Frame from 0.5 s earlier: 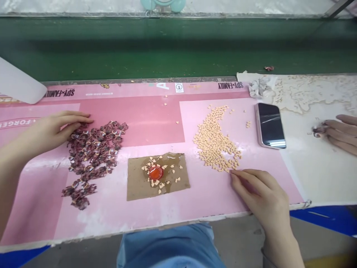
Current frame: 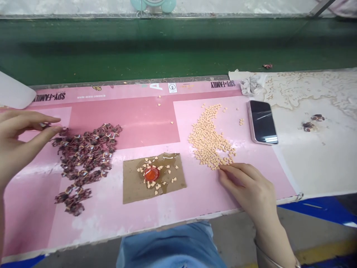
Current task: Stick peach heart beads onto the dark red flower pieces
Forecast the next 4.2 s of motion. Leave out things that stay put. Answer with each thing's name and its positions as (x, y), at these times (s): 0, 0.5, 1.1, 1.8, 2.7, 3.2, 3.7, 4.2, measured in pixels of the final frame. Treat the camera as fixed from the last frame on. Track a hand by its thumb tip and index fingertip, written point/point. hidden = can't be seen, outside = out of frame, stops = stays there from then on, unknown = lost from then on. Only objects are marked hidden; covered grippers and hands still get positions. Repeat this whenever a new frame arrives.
dark red flower piece: (80, 156) (85, 191) (105, 195) (131, 200) (78, 206) (117, 204) (132, 210) (152, 215)
peach heart bead: hidden (203, 180) (145, 208) (158, 176) hidden hidden hidden hidden
peach heart bead: hidden hidden hidden hidden hidden hidden (207, 166) (161, 210)
right hand: (223, 167)/(220, 168) (206, 176)/(203, 182) (152, 200)/(144, 211) (164, 174)/(159, 178) (223, 166)/(218, 163) (214, 170)/(217, 170) (212, 168)/(212, 170) (166, 208)/(170, 230)

